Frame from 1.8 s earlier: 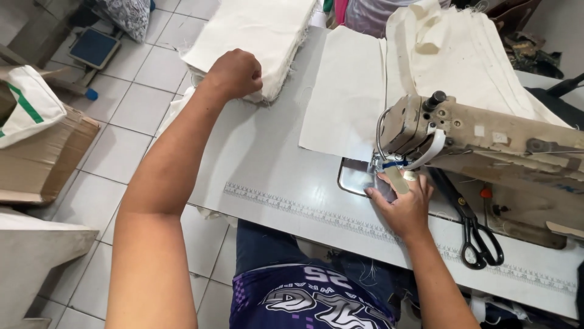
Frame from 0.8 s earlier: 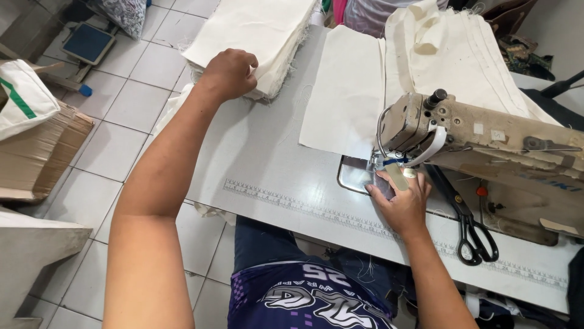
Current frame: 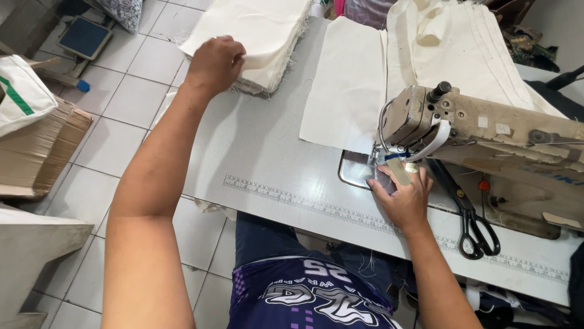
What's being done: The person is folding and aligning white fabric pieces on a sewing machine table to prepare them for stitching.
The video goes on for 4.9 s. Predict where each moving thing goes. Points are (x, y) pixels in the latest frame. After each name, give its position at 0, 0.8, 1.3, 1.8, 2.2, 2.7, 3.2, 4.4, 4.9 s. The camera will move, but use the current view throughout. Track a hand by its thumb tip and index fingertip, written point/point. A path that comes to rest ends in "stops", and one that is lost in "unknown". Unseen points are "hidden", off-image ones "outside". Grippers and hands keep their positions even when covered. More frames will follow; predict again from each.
white fabric piece: (248, 26) (240, 3) (311, 141) (309, 167) (288, 184) (285, 190) (276, 200) (295, 194) (291, 195)
left hand: (239, 59)/(241, 61) (229, 0)/(221, 17) (319, 213)/(312, 210) (316, 200)/(308, 166) (306, 219)/(295, 193) (315, 190)/(316, 177) (310, 216)/(304, 192) (302, 164)/(312, 155) (295, 156)/(294, 164)
right hand: (369, 183)/(380, 169) (369, 183)/(380, 170) (351, 191)/(355, 187) (361, 214)/(375, 203) (330, 196)/(343, 184) (325, 214)/(333, 200) (279, 179)/(281, 146) (333, 199)/(339, 189) (340, 200)/(331, 196)

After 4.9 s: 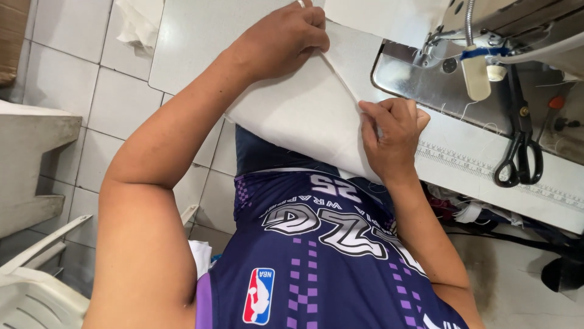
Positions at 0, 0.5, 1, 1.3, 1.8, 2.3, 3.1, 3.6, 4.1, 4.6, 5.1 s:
white fabric piece: (306, 101) (301, 105) (298, 101) (297, 104) (315, 106) (348, 99) (354, 96) (358, 93) (351, 104) (345, 124) (346, 120)
left hand: (316, 43)/(314, 56) (312, 47)/(307, 54) (317, 52)/(313, 59) (313, 43)/(303, 57) (368, 116)/(364, 72) (392, 124)/(411, 76) (402, 114)/(419, 65) (407, 101)/(419, 64) unknown
right hand: (369, 112)/(359, 106) (367, 117)/(356, 112) (352, 105)/(358, 96) (357, 112)/(350, 108) (362, 146)/(356, 137) (437, 91)/(421, 68) (436, 85)/(427, 62) (433, 92)/(427, 71) (373, 182)/(376, 173) (350, 228)/(352, 222) (375, 167)/(385, 156)

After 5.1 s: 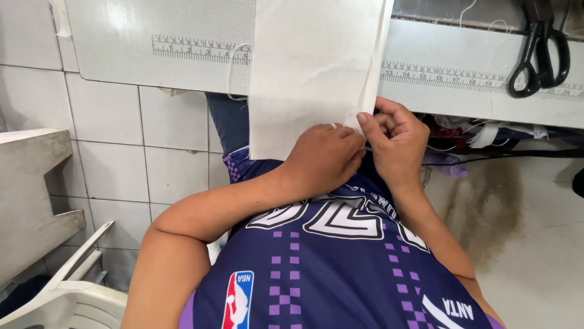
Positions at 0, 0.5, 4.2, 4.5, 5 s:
white fabric piece: (318, 66) (320, 69) (326, 26) (325, 23) (324, 4)
left hand: (360, 152)/(351, 154) (364, 87)/(372, 69) unknown
right hand: (363, 114)/(372, 98) (371, 122)/(382, 95) (386, 96)/(380, 99) (374, 104)/(376, 99) (369, 105)/(371, 94)

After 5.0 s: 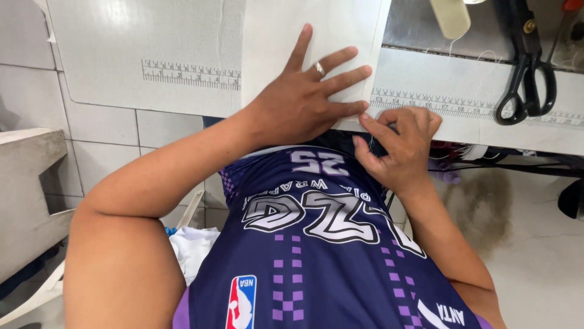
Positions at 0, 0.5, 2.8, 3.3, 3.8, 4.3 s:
white fabric piece: (312, 41) (305, 13) outside stops
white fabric piece: hidden hidden hidden hidden outside (263, 40)
left hand: (347, 114)/(375, 105) (347, 73)/(366, 69) unknown
right hand: (358, 131)/(360, 121) (372, 100)/(363, 85) (382, 28)/outside (385, 24)/outside (388, 24)/outside (406, 23)/(404, 4)

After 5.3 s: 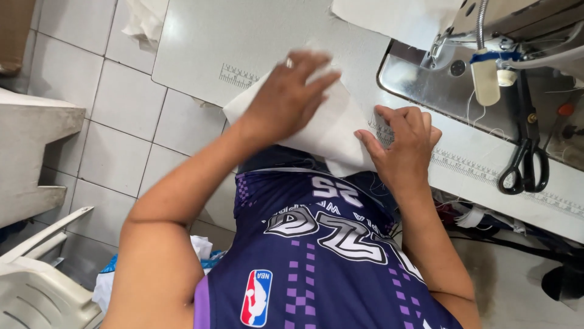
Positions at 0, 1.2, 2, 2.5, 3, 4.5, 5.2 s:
white fabric piece: (306, 114) (299, 113) (293, 111) (294, 109) (300, 110) (333, 108) (358, 95)
left hand: (326, 96)/(339, 77) (310, 61)/(298, 70) (314, 63)/(303, 70) (315, 58)/(313, 63) (316, 53)/(306, 61) (385, 130)/(393, 82) (409, 118)/(429, 70)
right hand: (359, 132)/(378, 111) (367, 137)/(353, 131) (349, 116)/(351, 110) (353, 118)/(355, 121) (360, 123)/(361, 122) (372, 156)/(367, 145) (449, 89)/(439, 62)

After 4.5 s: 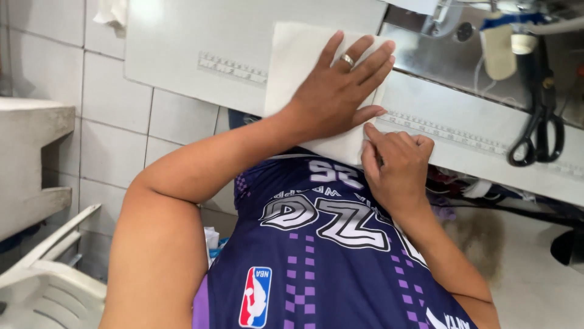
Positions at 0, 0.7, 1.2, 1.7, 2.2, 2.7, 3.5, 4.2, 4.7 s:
white fabric piece: (324, 93) (350, 76) (350, 77) (355, 74) (356, 99) (347, 112) (344, 101) (346, 102) (349, 96)
left hand: (382, 111)/(388, 58) (407, 96)/(428, 41) (413, 89)/(432, 29) (415, 75)/(432, 27) (432, 95)/(397, 89) (371, 185)/(350, 191) (368, 188)/(362, 185) (383, 127)/(400, 111) (385, 124)/(404, 103)
right hand: (369, 142)/(363, 131) (451, 61)/(438, 31) (450, 51)/(442, 21) (426, 124)/(424, 122) (364, 185)/(371, 190) (390, 178)/(390, 173) (390, 153)/(395, 137) (382, 169)/(386, 145) (388, 156)/(393, 129)

